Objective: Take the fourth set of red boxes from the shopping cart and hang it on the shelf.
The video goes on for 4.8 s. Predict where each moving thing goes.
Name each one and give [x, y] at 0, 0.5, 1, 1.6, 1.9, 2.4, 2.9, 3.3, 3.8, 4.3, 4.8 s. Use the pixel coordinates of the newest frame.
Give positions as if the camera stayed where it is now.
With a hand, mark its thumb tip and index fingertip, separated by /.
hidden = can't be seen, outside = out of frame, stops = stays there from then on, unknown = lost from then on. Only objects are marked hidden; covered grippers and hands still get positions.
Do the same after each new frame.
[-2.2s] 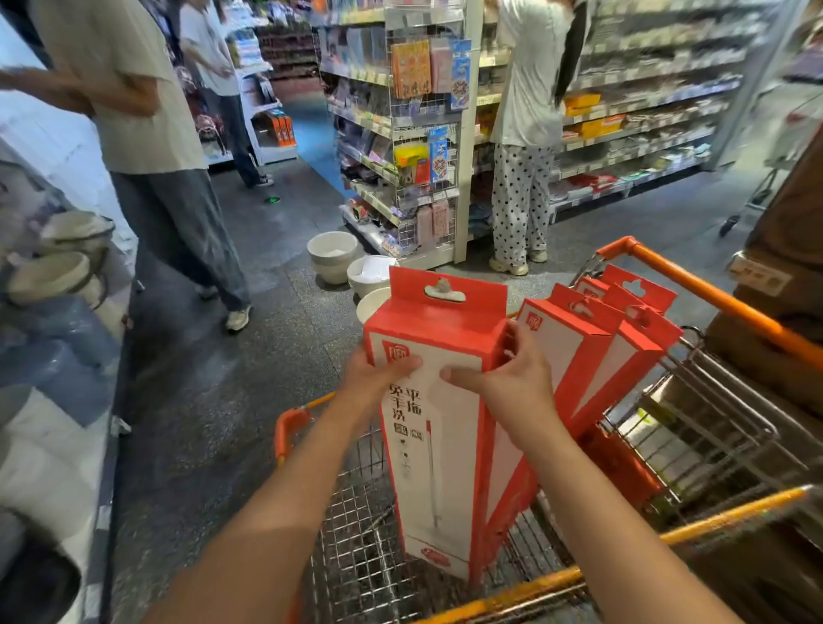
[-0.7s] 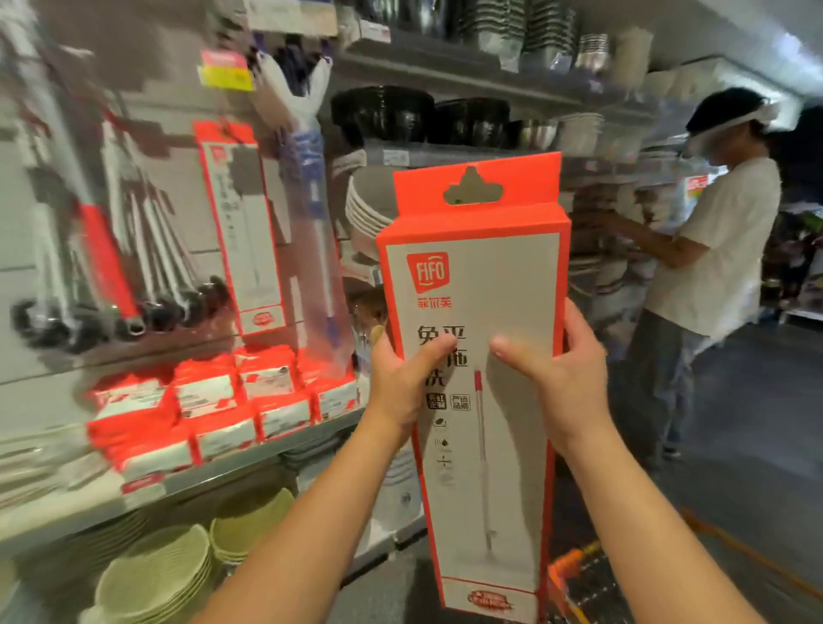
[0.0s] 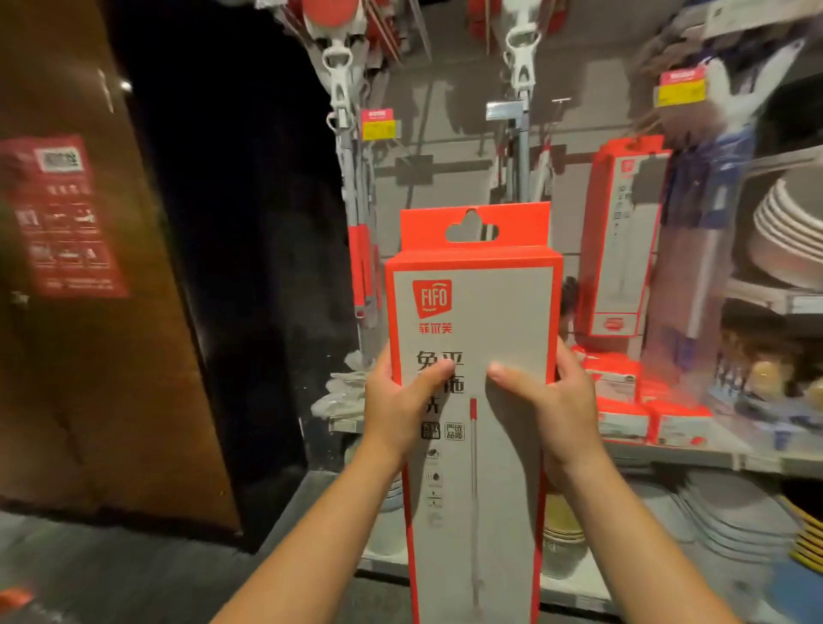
red and white mop box: [475, 444] [371, 367] [401, 287] [375, 248] [367, 226] [377, 226] [381, 217] [392, 220] [404, 222] [406, 225] [397, 235]
left hand: [456, 361]/[440, 341] [354, 309]/[342, 296] [384, 244]/[374, 238] [368, 217]/[364, 211] [368, 196]/[365, 192] [379, 202]/[375, 194] [382, 189]/[381, 184] [391, 195]/[391, 195] [402, 198]/[401, 201] [402, 201]/[399, 205] [397, 236]/[394, 227]
right hand: [485, 377]/[505, 330] [380, 314]/[388, 287] [401, 251]/[407, 232] [384, 220]/[389, 209] [381, 201]/[388, 193] [390, 203]/[396, 192] [390, 192]/[400, 182] [403, 198]/[408, 189] [411, 204]/[415, 195] [415, 207]/[417, 199] [410, 232]/[418, 225]

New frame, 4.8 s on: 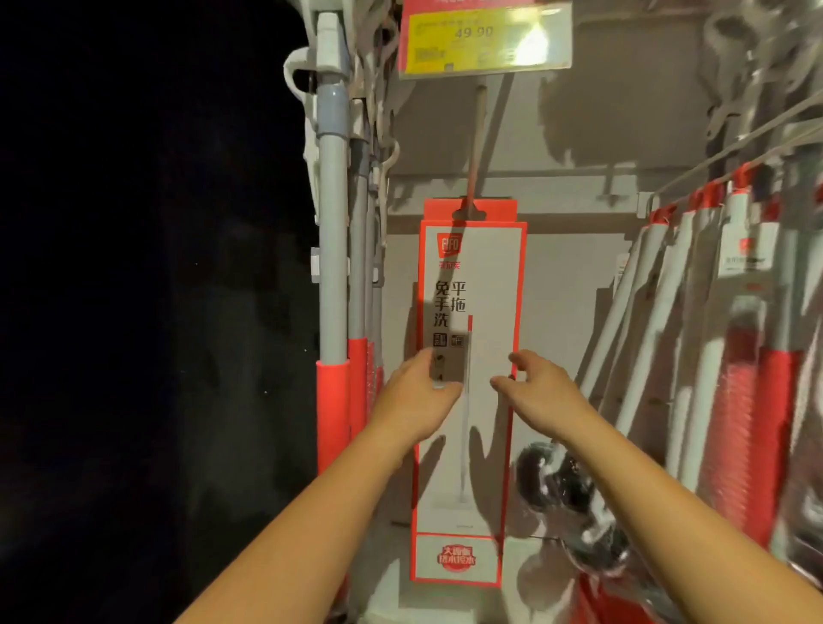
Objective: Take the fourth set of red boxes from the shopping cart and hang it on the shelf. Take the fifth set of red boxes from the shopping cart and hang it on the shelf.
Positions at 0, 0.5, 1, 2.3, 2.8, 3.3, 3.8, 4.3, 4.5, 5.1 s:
left hand: [457, 382]/[442, 352] [567, 527]/[548, 492] outside unknown
right hand: [492, 376]/[505, 352] [641, 540]/[686, 556] unknown

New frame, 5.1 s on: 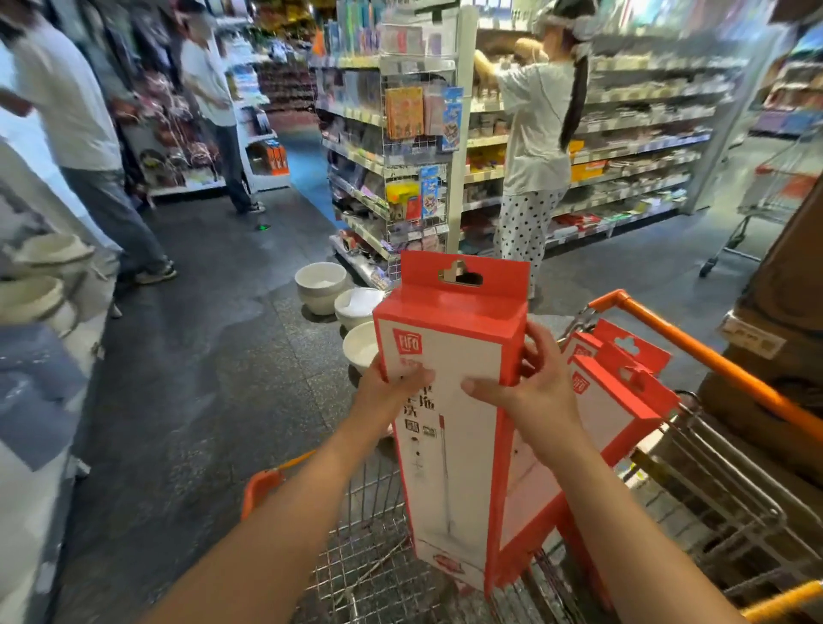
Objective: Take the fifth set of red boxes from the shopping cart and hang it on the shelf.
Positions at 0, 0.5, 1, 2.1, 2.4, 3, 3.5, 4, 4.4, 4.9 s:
red and white mop box: [455, 431] [416, 379] [241, 424] hidden hidden hidden hidden hidden hidden hidden
left hand: [440, 375]/[422, 355] [440, 306]/[396, 293] [112, 432]/[22, 356] unknown
right hand: [462, 385]/[501, 323] [462, 332]/[472, 278] [245, 322]/[268, 200] unknown

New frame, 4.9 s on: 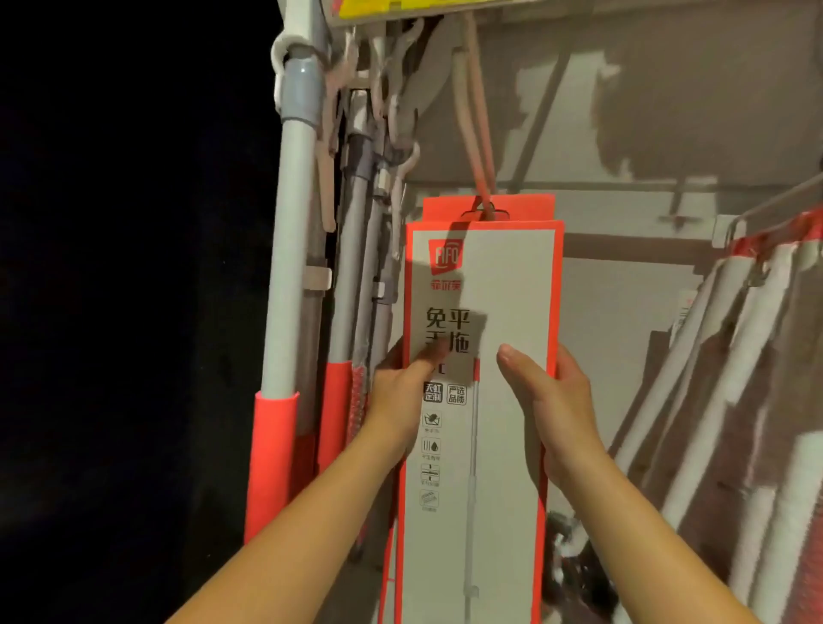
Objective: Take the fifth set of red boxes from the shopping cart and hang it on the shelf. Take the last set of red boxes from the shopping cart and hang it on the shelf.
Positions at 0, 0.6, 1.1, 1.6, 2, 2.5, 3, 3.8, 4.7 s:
red and white mop box: [476, 412] [458, 409] [459, 449] [456, 423] stops
left hand: [443, 344]/[448, 344] [433, 342]/[436, 346] [424, 411]/[427, 385] outside/[453, 556] outside unknown
right hand: [500, 353]/[509, 333] [506, 365]/[521, 334] [506, 412]/[531, 374] outside outside unknown

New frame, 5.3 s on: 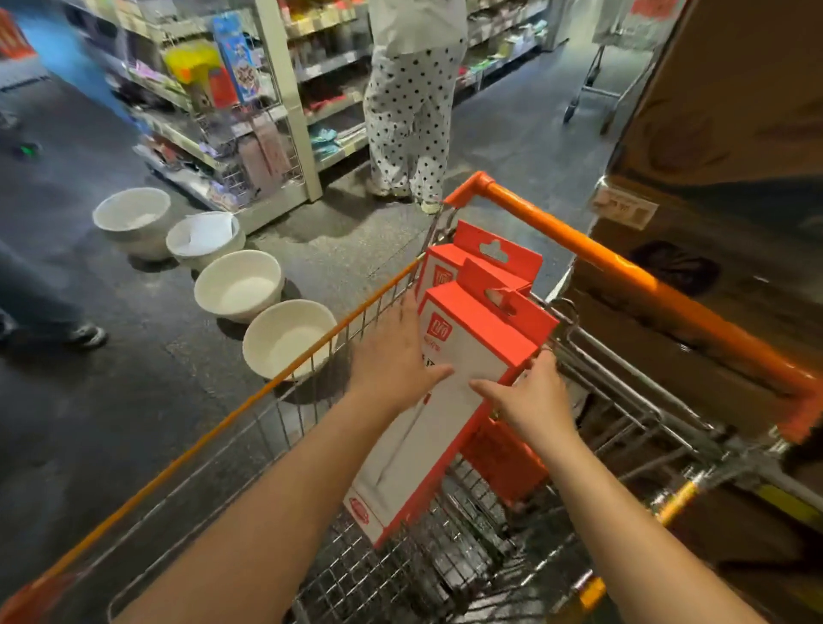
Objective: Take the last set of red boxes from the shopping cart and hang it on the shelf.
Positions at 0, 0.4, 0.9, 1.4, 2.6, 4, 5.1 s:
red and white mop box: [437, 405] [437, 401] [399, 399] [347, 501] hidden hidden hidden
left hand: [456, 362]/[407, 282] [451, 375]/[412, 298] [398, 381]/[352, 330] [372, 548]/[159, 447] unknown
right hand: [468, 380]/[516, 351] [450, 385]/[496, 356] [420, 376]/[458, 300] [395, 449]/[353, 179] unknown

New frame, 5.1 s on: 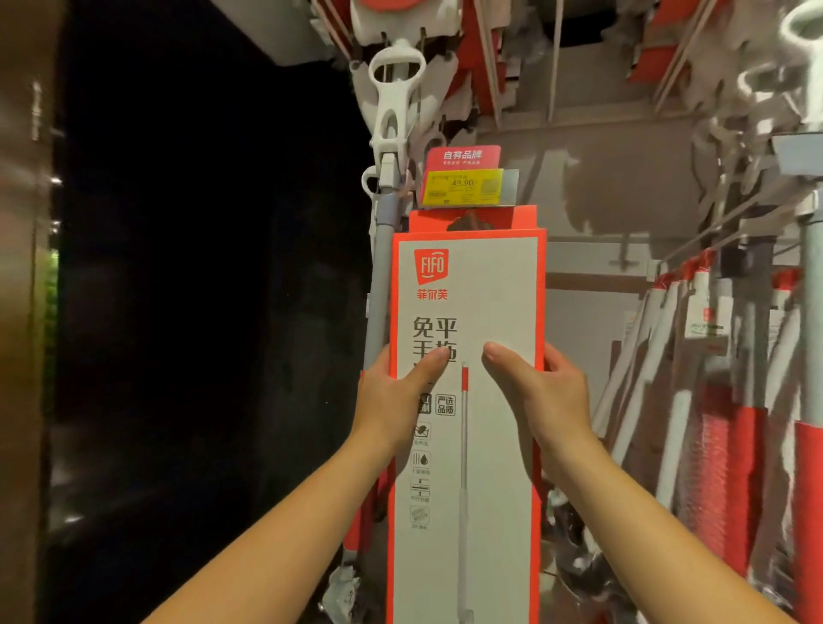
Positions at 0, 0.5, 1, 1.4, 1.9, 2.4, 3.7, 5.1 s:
red and white mop box: [464, 425] [469, 393] [470, 396] [472, 390] [471, 409] [477, 419] hidden hidden
left hand: [443, 350]/[435, 339] [446, 332]/[441, 317] [457, 344]/[454, 338] [458, 345]/[451, 341] [449, 370]/[446, 355] [463, 466]/[457, 437] unknown
right hand: [485, 348]/[497, 336] [486, 331]/[495, 319] [486, 343]/[493, 337] [482, 345]/[525, 330] [494, 372]/[523, 346] [511, 477]/[519, 461] unknown

